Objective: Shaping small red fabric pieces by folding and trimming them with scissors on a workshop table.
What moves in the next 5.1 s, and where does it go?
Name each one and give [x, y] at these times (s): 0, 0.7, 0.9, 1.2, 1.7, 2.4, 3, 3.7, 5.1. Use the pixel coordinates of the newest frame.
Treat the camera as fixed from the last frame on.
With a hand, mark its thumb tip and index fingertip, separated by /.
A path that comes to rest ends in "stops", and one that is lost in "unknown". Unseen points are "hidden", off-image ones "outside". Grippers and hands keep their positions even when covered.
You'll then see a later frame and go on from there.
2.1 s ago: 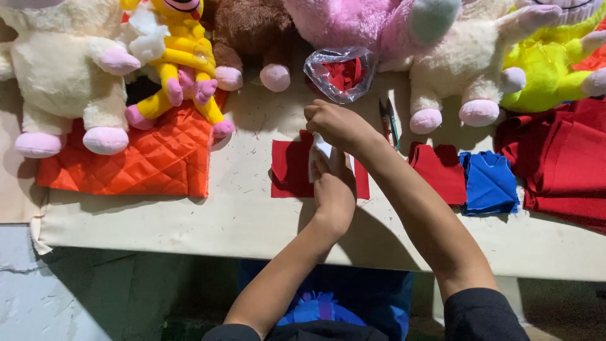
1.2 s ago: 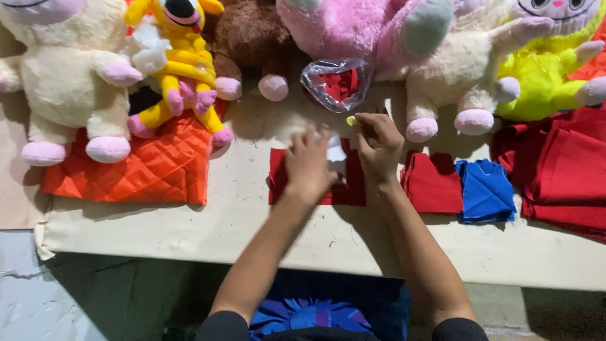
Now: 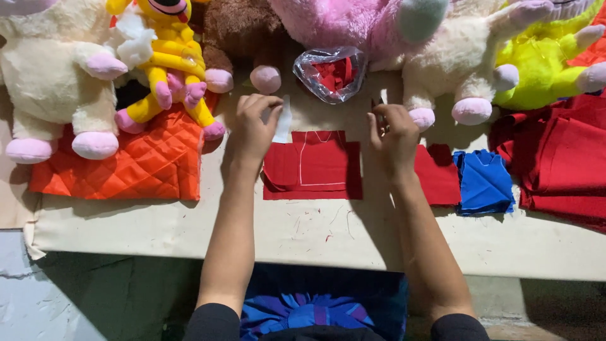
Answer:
yellow tailor's chalk: [301, 114] [264, 107] stops
small snip scissors: [380, 117] [370, 120] [375, 116] [373, 138] [388, 143] [379, 130] [355, 130] [359, 133] [370, 132]
chalk-marked red fabric piece: [317, 161] [317, 161] [329, 165] [336, 165] [338, 169] [333, 135] [323, 128] [333, 129] [333, 142]
left hand: [279, 107]/[281, 101] [309, 142]/[304, 129] [315, 148]/[307, 140] [317, 146]/[317, 137] [323, 130]/[323, 104] [321, 131]/[315, 95] [326, 131]/[307, 86] [332, 137]/[311, 87] [319, 125]/[316, 125]
right hand: [372, 113]/[375, 111] [370, 130]/[375, 127] [364, 118]/[373, 122] [342, 128]/[351, 113] [341, 124]/[346, 118] [360, 121]/[361, 109] [365, 124]/[349, 135] [360, 122]/[357, 145] [377, 113]/[348, 130]

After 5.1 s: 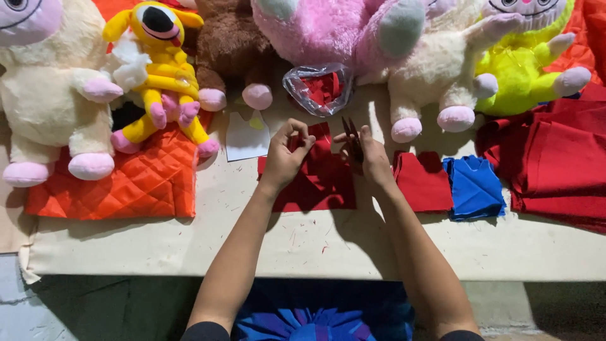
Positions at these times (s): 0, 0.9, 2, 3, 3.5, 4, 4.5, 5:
small snip scissors: [353, 141] [337, 152] [337, 151] [333, 145] stops
left hand: [310, 138]/[307, 137] [330, 152]/[325, 125] [331, 153]/[323, 122] [331, 153]/[320, 115] [338, 161]/[330, 122] [339, 164]/[330, 120] [341, 165]/[331, 119] [339, 166]/[328, 115]
right hand: [365, 124]/[338, 141] [340, 143]/[335, 159] [335, 141]/[332, 160] [335, 140]/[334, 163] [339, 139]/[334, 159] [341, 138]/[336, 159] stops

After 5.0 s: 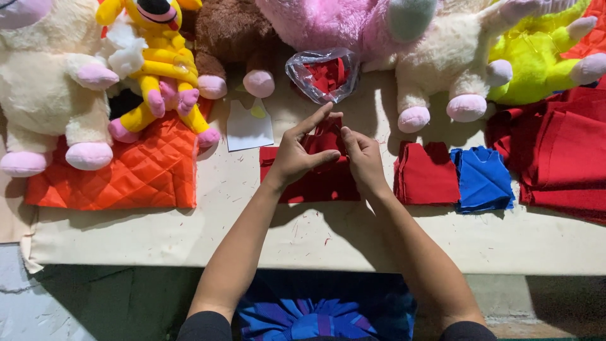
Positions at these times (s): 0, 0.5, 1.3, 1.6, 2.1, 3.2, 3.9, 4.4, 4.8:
small snip scissors: [341, 134] [341, 134] [338, 140] [330, 138] [355, 84] [366, 116] [366, 114] [379, 120] [378, 116]
chalk-marked red fabric piece: [324, 140] [322, 140] [304, 152] [303, 151] [306, 151] [325, 134] [327, 135] [344, 116] [345, 113]
left hand: [343, 157]/[332, 103] [344, 159]/[334, 103] [302, 134]/[302, 112] [301, 135]/[302, 119] [308, 138]/[309, 126] [315, 126]/[315, 118] [310, 136]/[307, 120] [315, 120]/[313, 129] [308, 120]/[306, 125]
right hand: [345, 128]/[344, 151] [349, 127]/[345, 147] [339, 143]/[338, 131] [335, 142]/[330, 131] [336, 80]/[344, 73] [345, 120]/[349, 119] [348, 122]/[353, 119] [359, 123]/[370, 129] [355, 117]/[365, 127]

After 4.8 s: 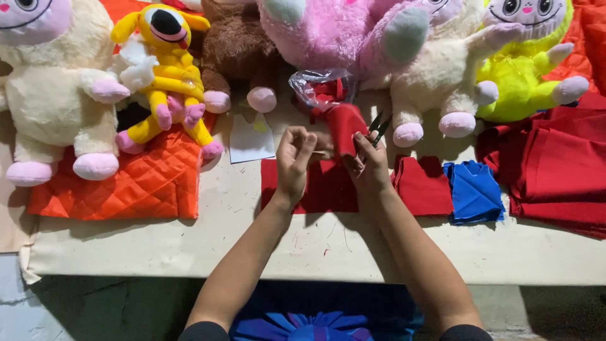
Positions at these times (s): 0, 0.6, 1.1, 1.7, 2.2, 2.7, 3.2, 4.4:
small snip scissors: [376, 131] [390, 138] [391, 134] [327, 148] [330, 147] [329, 148] [330, 148] [334, 150]
chalk-marked red fabric piece: [345, 128] [342, 121] [341, 134] [312, 117] [316, 120] stops
left hand: [311, 134]/[308, 139] [346, 167]/[326, 128] [332, 151]/[333, 131] [314, 140]/[295, 110] [322, 147]/[304, 115] [321, 146]/[303, 114] [323, 147]/[303, 113] [331, 151]/[304, 112]
right hand: [354, 132]/[364, 142] [354, 139]/[368, 147] [365, 126]/[372, 124] [334, 142]/[323, 162] [335, 143]/[330, 162] stops

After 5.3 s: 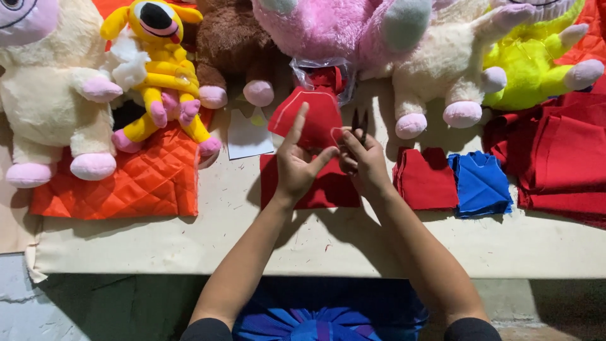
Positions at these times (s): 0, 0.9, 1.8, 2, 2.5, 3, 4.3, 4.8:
small snip scissors: [358, 130] [376, 159] [410, 131] [398, 131] [389, 94] [335, 132] [339, 137] [341, 139]
chalk-marked red fabric piece: [312, 117] [374, 127] [370, 117] [355, 121] [336, 99] [323, 112] [330, 116] [334, 118]
left hand: [337, 152]/[299, 102] [344, 155]/[352, 168] [349, 160]/[341, 126] [344, 154]/[323, 113] [321, 101]/[319, 87] [323, 122]/[317, 99] [328, 129]/[317, 102] [333, 132]/[322, 103]
right hand: [346, 131]/[342, 138] [353, 141]/[362, 149] [376, 121]/[386, 140] [365, 126]/[373, 138] [367, 93]/[361, 112] [343, 127]/[339, 152] [345, 131]/[340, 154] [347, 130]/[341, 155]

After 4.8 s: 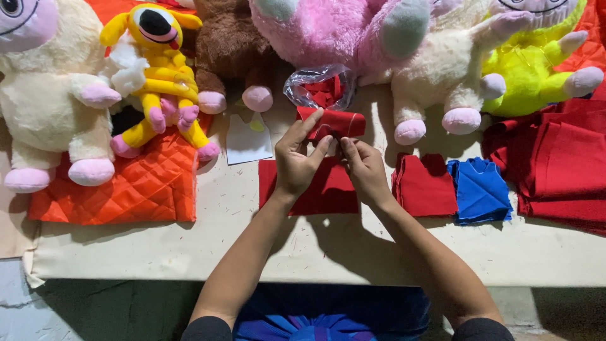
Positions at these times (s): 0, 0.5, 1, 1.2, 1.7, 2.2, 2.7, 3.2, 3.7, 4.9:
small snip scissors: [340, 145] [340, 146] [341, 148] [340, 148] [337, 151] [335, 151] [334, 152] [332, 153] [331, 155] [335, 152]
chalk-marked red fabric piece: [333, 124] [336, 124] [339, 126] [340, 127] [336, 131] [336, 131] [332, 133] [333, 137] stops
left hand: [332, 138]/[321, 109] [337, 140]/[324, 109] [338, 143]/[327, 111] [337, 143]/[328, 110] [331, 149]/[328, 116] [329, 152]/[328, 117] [324, 153]/[325, 118] [323, 160]/[325, 125] [319, 165]/[323, 128] [326, 165]/[330, 119]
right hand: [346, 136]/[340, 160] [347, 136]/[344, 161] [347, 135]/[343, 161] [347, 136]/[343, 164] [340, 139]/[339, 165] [337, 139]/[334, 164] [337, 140]/[334, 161] [336, 145]/[331, 160] [334, 147]/[334, 161] [339, 136]/[339, 166]

